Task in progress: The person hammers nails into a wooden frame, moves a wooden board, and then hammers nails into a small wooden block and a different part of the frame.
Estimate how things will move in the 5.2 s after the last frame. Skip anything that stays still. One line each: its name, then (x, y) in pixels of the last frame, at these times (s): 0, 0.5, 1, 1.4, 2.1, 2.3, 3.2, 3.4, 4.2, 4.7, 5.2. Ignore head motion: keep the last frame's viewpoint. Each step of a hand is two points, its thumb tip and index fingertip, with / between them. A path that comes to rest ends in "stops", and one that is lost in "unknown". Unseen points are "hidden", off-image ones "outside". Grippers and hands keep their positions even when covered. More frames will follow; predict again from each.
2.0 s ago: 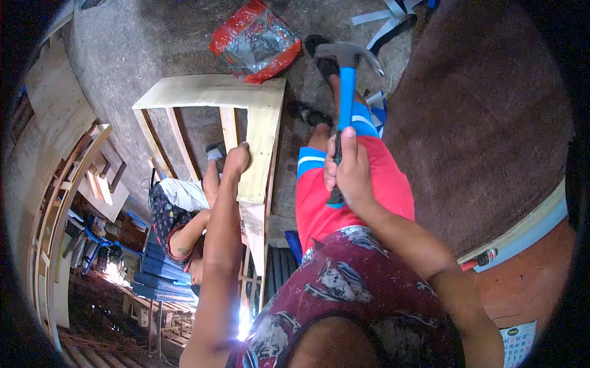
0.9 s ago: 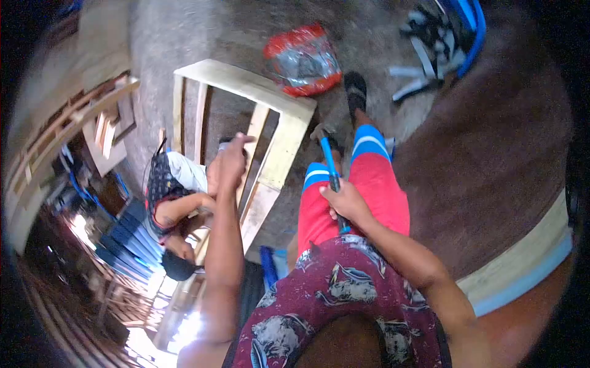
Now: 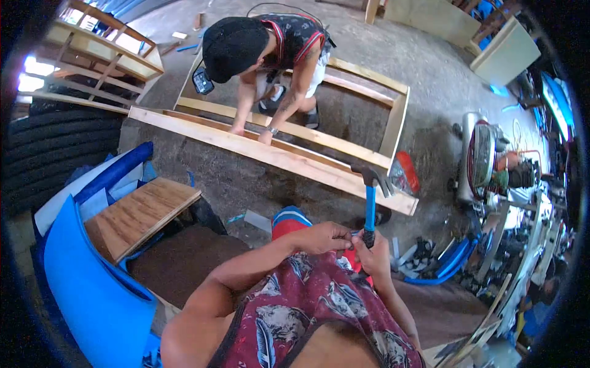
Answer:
claw hammer with blue and black handle: (370, 213) (349, 203) (183, 162) (136, 119) (104, 103) (99, 132) (104, 128) (110, 102) (125, 111) stops
left hand: (351, 245)/(349, 246) (276, 238)/(281, 236) (64, 196)/(64, 188) (32, 154)/(35, 154) (102, 94)/(104, 95) (108, 83)/(111, 83) (116, 113)/(119, 112) (121, 126)/(125, 125) (143, 123)/(147, 123) stops
right hand: (356, 238)/(360, 241) (340, 223)/(347, 225) (179, 181)/(191, 188) (132, 130)/(140, 132) (97, 106)/(102, 110) (94, 129)/(98, 134) (103, 117)/(105, 119) (111, 97)/(114, 98) (122, 109)/(127, 107) (127, 108)/(131, 108) (128, 107)/(130, 104)

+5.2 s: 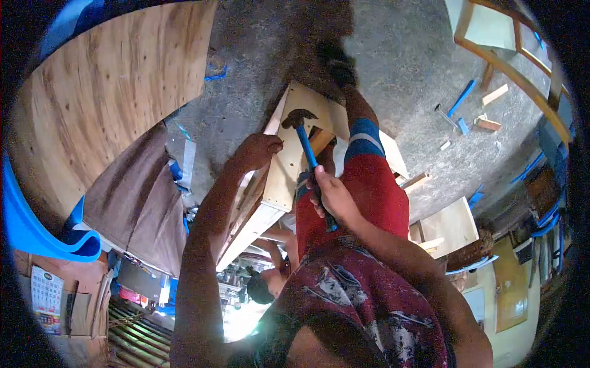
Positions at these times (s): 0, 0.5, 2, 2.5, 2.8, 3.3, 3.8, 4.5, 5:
claw hammer with blue and black handle: (310, 156) (317, 157) (344, 140) (331, 151) (322, 164) (324, 163) (325, 170) (315, 173) (356, 153)
left hand: (279, 147)/(278, 146) (279, 150)/(277, 148) (279, 175)/(275, 173) (280, 173)/(275, 173) (278, 173)/(274, 176) (282, 173)/(278, 171) (284, 182)/(281, 173) (285, 182)/(284, 177) (284, 178)/(284, 171)
right hand: (319, 166)/(313, 190) (326, 170)/(321, 194) (348, 160)/(332, 183) (340, 163)/(329, 189) (331, 172)/(324, 198) (327, 185)/(324, 208) (324, 191)/(319, 204) (325, 189)/(319, 204) (342, 181)/(328, 198)

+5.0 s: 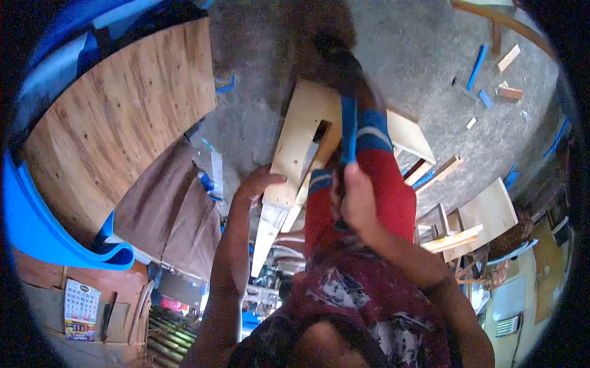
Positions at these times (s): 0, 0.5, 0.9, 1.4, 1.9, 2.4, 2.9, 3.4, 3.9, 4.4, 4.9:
claw hammer with blue and black handle: (348, 138) (330, 151) (334, 155) (371, 141) (306, 170) (400, 159) (309, 177) (323, 157) (363, 103) (317, 143) (364, 97)
right hand: (335, 170)/(325, 190) (335, 171)/(328, 193) (334, 178)/(327, 199) (360, 167)/(346, 188) (320, 182)/(319, 205) (363, 174)/(345, 189) (317, 204)/(330, 201) (329, 160)/(326, 184) (364, 111)/(348, 134) (326, 149)/(326, 176) (369, 117)/(353, 143)

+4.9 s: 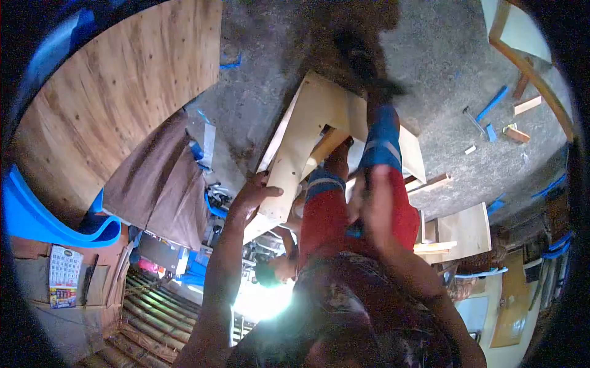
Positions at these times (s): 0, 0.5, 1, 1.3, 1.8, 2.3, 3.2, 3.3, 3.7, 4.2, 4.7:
claw hammer with blue and black handle: (380, 147) (375, 178) (300, 195) (324, 181) (298, 251) (289, 246) (314, 181) (313, 182) (305, 188) (317, 178) (304, 192)
left hand: (280, 189)/(281, 175) (280, 190)/(279, 176) (281, 193)/(281, 174) (253, 177)/(251, 169) (304, 262)/(317, 244) (271, 276)/(273, 261) (281, 155)/(281, 151) (281, 155)/(281, 151) (280, 155)/(281, 151) (281, 155)/(281, 151) (284, 189)/(275, 178)
right hand: (378, 171)/(356, 190) (343, 200)/(336, 201) (308, 208)/(310, 218) (318, 198)/(315, 213) (299, 278)/(301, 264) (277, 265)/(282, 263) (318, 198)/(316, 202) (315, 199)/(313, 206) (310, 198)/(306, 214) (314, 197)/(309, 214) (312, 193)/(309, 214)

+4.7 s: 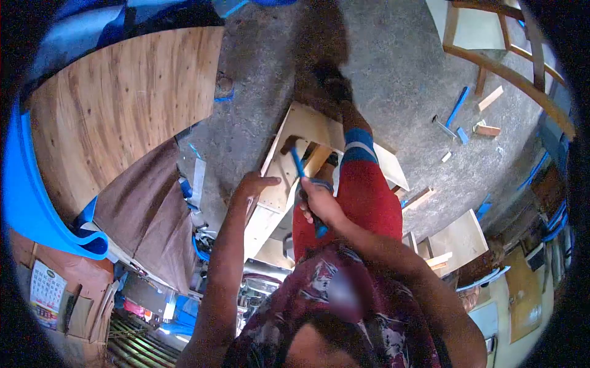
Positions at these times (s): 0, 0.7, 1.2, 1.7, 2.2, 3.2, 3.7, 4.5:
claw hammer with blue and black handle: (301, 172) (319, 155) (309, 160) (305, 164) (348, 126) (309, 176) (309, 147) (330, 125)
left hand: (281, 180)/(272, 176) (281, 180)/(274, 182) (280, 158)/(277, 154) (281, 181)/(272, 182) stops
right hand: (307, 171)/(306, 194) (322, 170)/(315, 186) (314, 175)/(310, 193) (310, 172)/(309, 196) (339, 155)/(328, 174) (316, 178)/(311, 203) (314, 161)/(313, 184) (336, 143)/(324, 172)

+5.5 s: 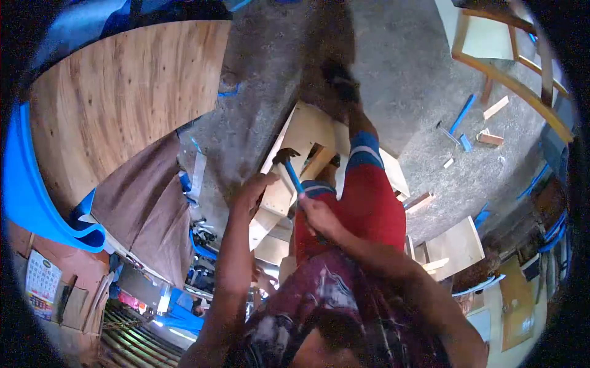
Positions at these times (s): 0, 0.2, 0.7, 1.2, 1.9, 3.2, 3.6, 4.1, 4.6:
claw hammer with blue and black handle: (296, 182) (378, 127) (364, 133) (326, 165) (308, 179) (349, 139) (356, 134) (327, 147) (315, 168)
left hand: (272, 176)/(274, 180) (244, 176)/(251, 181) (252, 168)/(258, 165) (276, 163)/(276, 161) (280, 162)/(279, 161) (281, 195)/(271, 193) (283, 192)/(272, 185) stops
right hand: (306, 192)/(307, 212) (363, 159)/(340, 182) (347, 163)/(339, 174) (320, 184)/(322, 191) (315, 190)/(312, 211) (346, 162)/(331, 188) (350, 154)/(336, 184) (330, 165)/(323, 192) (323, 173)/(324, 202)

